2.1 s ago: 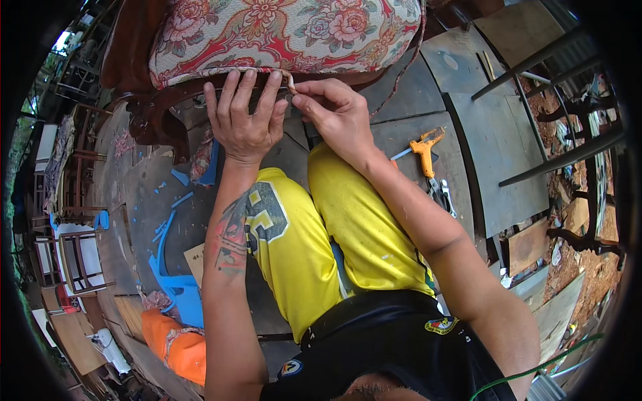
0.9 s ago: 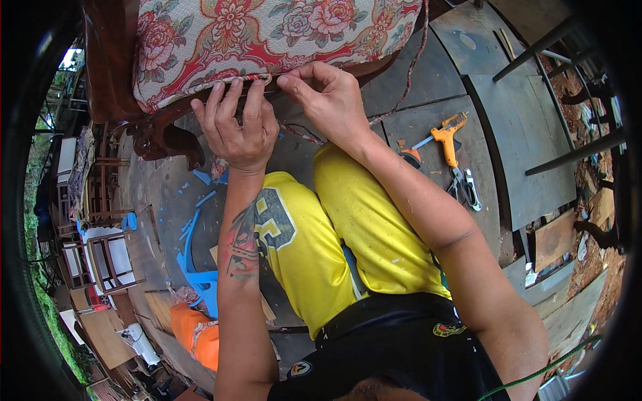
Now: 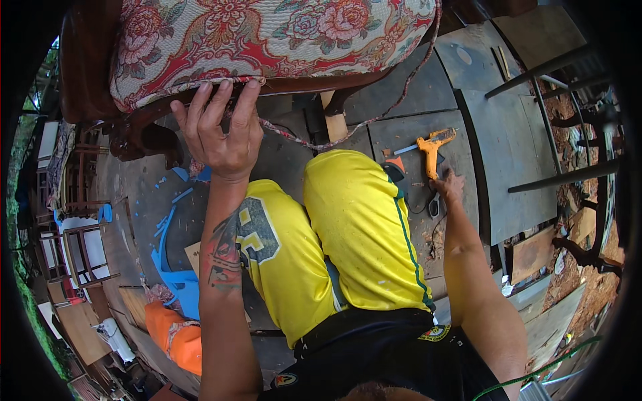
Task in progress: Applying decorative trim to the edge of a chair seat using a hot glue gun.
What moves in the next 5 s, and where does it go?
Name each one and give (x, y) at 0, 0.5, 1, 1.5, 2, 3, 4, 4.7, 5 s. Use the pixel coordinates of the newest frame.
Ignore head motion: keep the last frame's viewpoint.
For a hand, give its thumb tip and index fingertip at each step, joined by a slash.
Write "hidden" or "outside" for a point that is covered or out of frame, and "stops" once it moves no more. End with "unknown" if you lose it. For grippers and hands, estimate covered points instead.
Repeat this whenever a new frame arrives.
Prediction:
orange hot glue gun: (431, 148) (437, 136) (414, 160) (435, 153) (356, 138) (347, 132) (331, 130) stops
floral fabric trim cord: (261, 80) (268, 80) (268, 75) (272, 65) (270, 66) (272, 69) stops
left hand: (247, 94)/(259, 85) (255, 90)/(266, 82) (251, 90)/(264, 77) (262, 82)/(274, 69) (264, 88)/(271, 70) (261, 82)/(266, 77) (257, 82)/(258, 81) stops
right hand: (433, 182)/(450, 170) (434, 160)/(449, 158) (439, 155)/(436, 150) (396, 179)/(407, 135) (344, 160)/(347, 142) (336, 146)/(343, 114) (321, 145)/(330, 113) (323, 144)/(331, 119) (320, 145)/(329, 118)

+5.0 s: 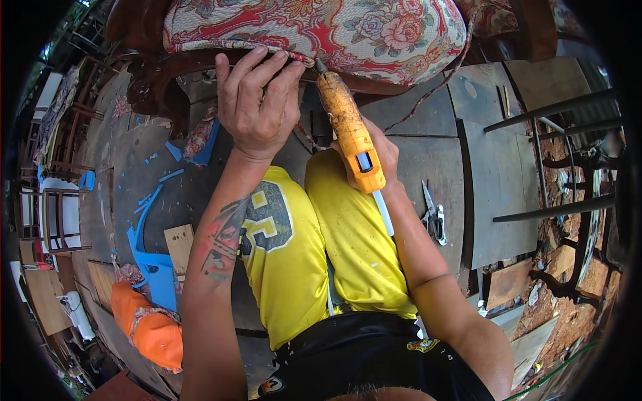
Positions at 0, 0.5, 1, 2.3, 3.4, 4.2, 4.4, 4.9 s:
orange hot glue gun: (349, 130) (351, 131) (353, 131) (361, 131) (367, 133) (368, 133) stops
right hand: (332, 144)/(348, 119) (333, 144)/(348, 121) (338, 143)/(350, 123) (344, 141)/(352, 128) (348, 143)/(356, 130) (350, 141)/(360, 134) (352, 143)/(362, 135) unknown

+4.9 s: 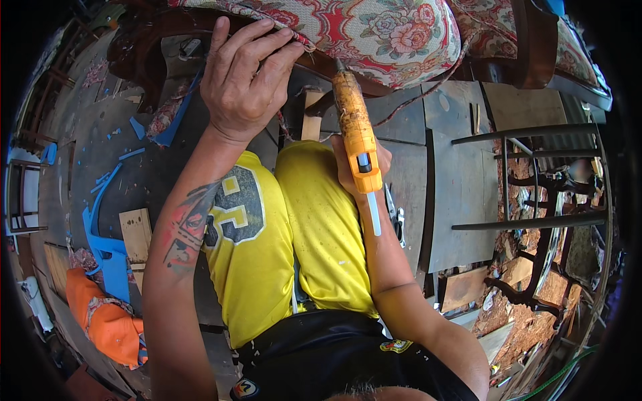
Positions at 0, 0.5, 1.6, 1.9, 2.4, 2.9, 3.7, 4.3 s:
orange hot glue gun: (355, 130) (356, 132) (354, 134) (353, 137) (400, 170) (383, 201) stops
floral fabric trim cord: (309, 46) hidden (310, 46) (311, 46) (306, 48) (311, 61) (326, 65) (325, 62)

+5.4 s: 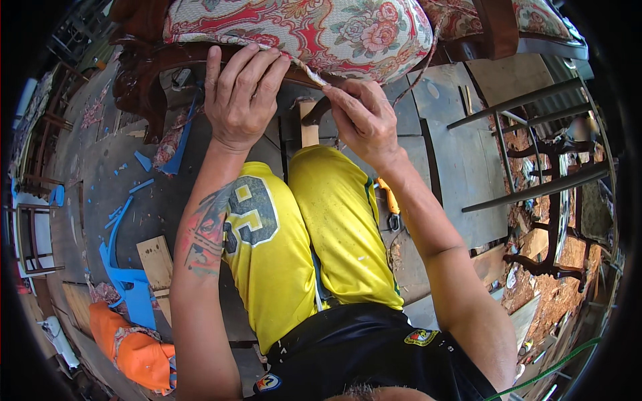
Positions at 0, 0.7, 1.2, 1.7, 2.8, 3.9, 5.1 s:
floral fabric trim cord: (311, 75) (321, 71) (318, 66) (322, 68) (329, 64) (327, 59) (331, 58)
left hand: (271, 66)/(289, 58) (269, 79)/(297, 59) (272, 79)/(297, 58) (275, 76)/(302, 56) (292, 79)/(302, 52) (293, 79)/(306, 55) (297, 78)/(308, 52)
right hand: (337, 103)/(329, 86) (350, 101)/(339, 77) (346, 93)/(334, 73) (341, 90)/(338, 75) (360, 81)/(345, 72) (354, 79)/(337, 70) (357, 77)/(336, 66)

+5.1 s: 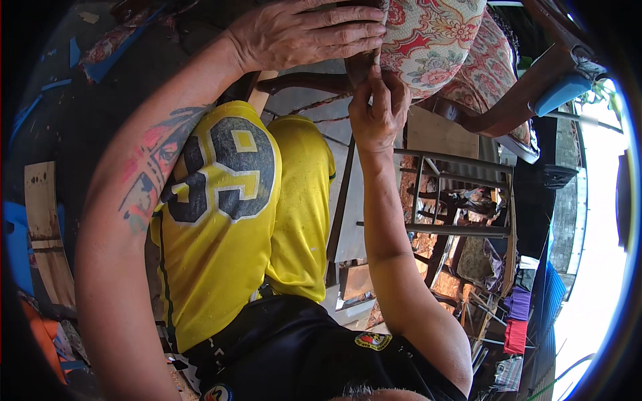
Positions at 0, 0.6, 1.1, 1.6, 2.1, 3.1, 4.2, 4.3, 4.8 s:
floral fabric trim cord: (377, 56) (365, 56) (347, 49) (344, 49) (341, 48) (355, 48) (365, 54) stops
left hand: (340, 50)/(376, 39) (323, 46)/(367, 54) (302, 29)/(348, 43) (291, 22)/(347, 40) (293, 24)/(343, 39) (307, 33)/(356, 43) (322, 45)/(366, 41) (326, 50)/(361, 36) (332, 45)/(370, 34)
right hand: (371, 81)/(371, 64) (354, 81)/(367, 65) (339, 76)/(356, 59) (335, 79)/(354, 61) (333, 80)/(350, 61) (347, 76)/(362, 58) (351, 79)/(362, 62) (351, 79)/(362, 61) (362, 80)/(366, 60)

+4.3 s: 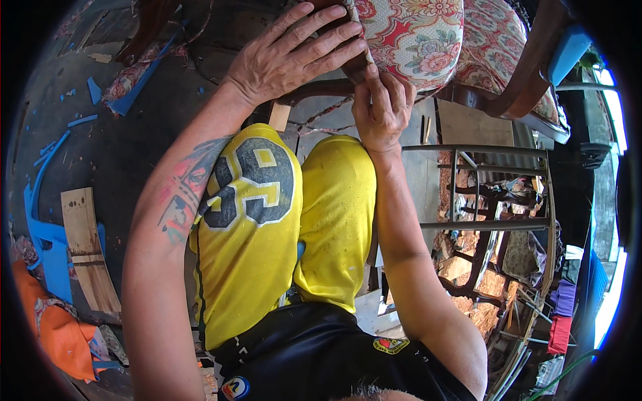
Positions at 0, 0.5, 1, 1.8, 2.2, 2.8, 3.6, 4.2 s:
floral fabric trim cord: (368, 56) (371, 55) (367, 55) (356, 56) (354, 57) (363, 83) (362, 71) (362, 67)
left hand: (329, 59)/(359, 40) (333, 54)/(366, 36) (329, 60)/(366, 47) (315, 61)/(358, 57) (310, 62)/(354, 60) (315, 62)/(359, 65) stops
right hand: (363, 83)/(368, 64) (373, 82)/(372, 63) (367, 86)/(370, 63) (351, 85)/(362, 63) (350, 85)/(362, 62) (377, 83)/(366, 82) (364, 92)/(376, 78) (360, 91)/(372, 74)

